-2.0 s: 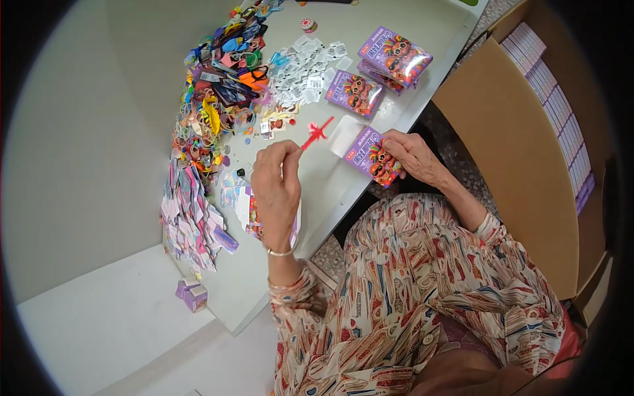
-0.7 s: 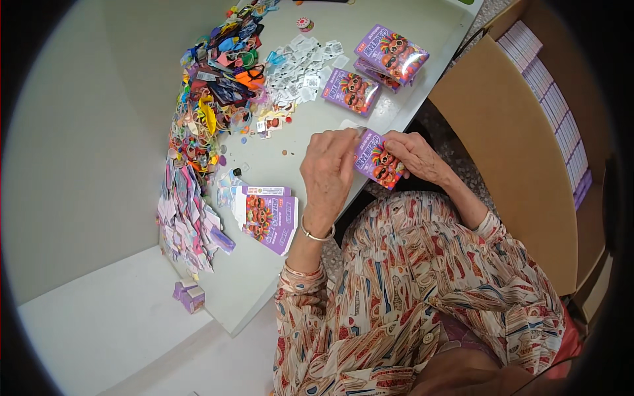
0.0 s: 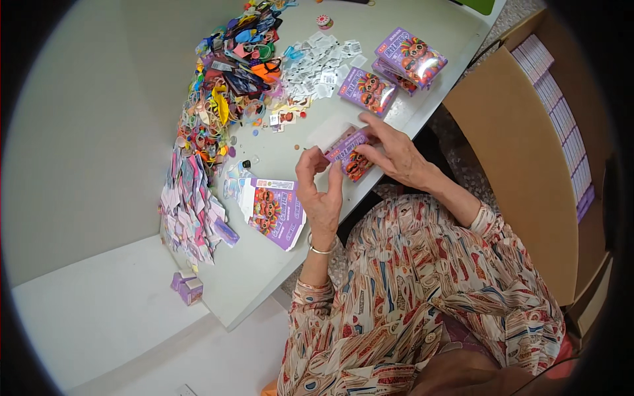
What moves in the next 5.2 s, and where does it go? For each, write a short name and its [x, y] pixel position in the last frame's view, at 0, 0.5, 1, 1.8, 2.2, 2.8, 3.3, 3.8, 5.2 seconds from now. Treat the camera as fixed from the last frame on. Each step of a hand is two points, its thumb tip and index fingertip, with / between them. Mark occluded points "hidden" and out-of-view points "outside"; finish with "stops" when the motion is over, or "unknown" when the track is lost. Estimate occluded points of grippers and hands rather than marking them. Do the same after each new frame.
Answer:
purple cartoon-printed box: [353, 155] [351, 164] [355, 163] [357, 169] [357, 171] [358, 172] [360, 172] [363, 162] [377, 91]
purple cartoon-printed box: [276, 213] [276, 213] [276, 213] [276, 213] [276, 213] [276, 213] [276, 213] [276, 213] [326, 159]
left hand: [336, 165]/[314, 147] [334, 173]/[324, 157] [339, 179]/[332, 165] [341, 176]/[339, 162] [340, 175]/[336, 160] [343, 178]/[340, 164] [346, 192]/[351, 170] [337, 169]/[336, 157] [356, 187]/[322, 144]
right hand: [363, 148]/[359, 128] [362, 158]/[352, 141] [367, 154]/[358, 137] [370, 164]/[362, 150] [369, 164]/[359, 150] [370, 167]/[362, 155] [374, 177]/[365, 159] [387, 164]/[395, 125] [332, 185]/[337, 133]

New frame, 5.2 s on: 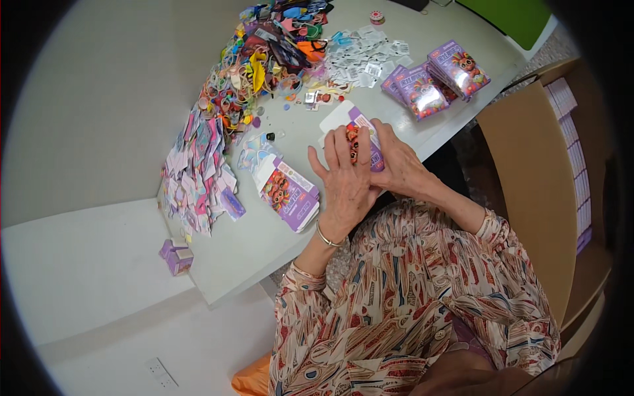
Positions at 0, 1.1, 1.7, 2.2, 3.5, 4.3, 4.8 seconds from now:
purple cartoon-printed box: [361, 144] [375, 146] [390, 166] [397, 172] [400, 173] [397, 162] [403, 163]
left hand: [381, 179]/[363, 127] [358, 161]/[323, 136] [366, 177]/[363, 154] [383, 188]/[376, 145] [371, 179]/[373, 156] [368, 154]/[373, 139] [384, 160]/[384, 141]
right hand: [361, 171]/[374, 122] [371, 173]/[389, 136] [386, 187]/[375, 159] [398, 198]/[386, 169] [393, 195]/[392, 167] [384, 199]/[384, 126] [393, 194]/[390, 138]

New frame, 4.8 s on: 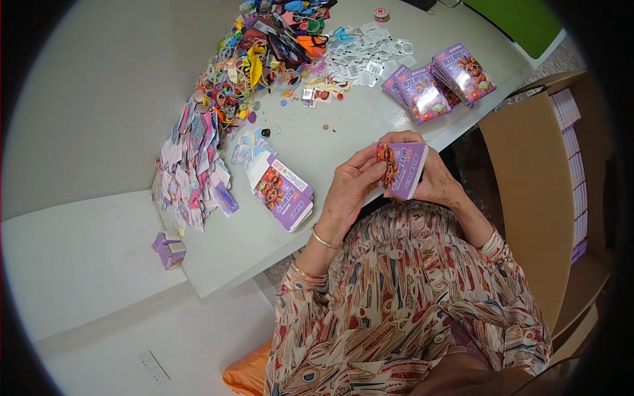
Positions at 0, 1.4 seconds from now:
purple cartoon-printed box: [400, 168] [381, 150]
left hand: [380, 163]/[381, 143] [317, 96]/[309, 93]
right hand: [388, 198]/[387, 140] [381, 174]/[390, 128]

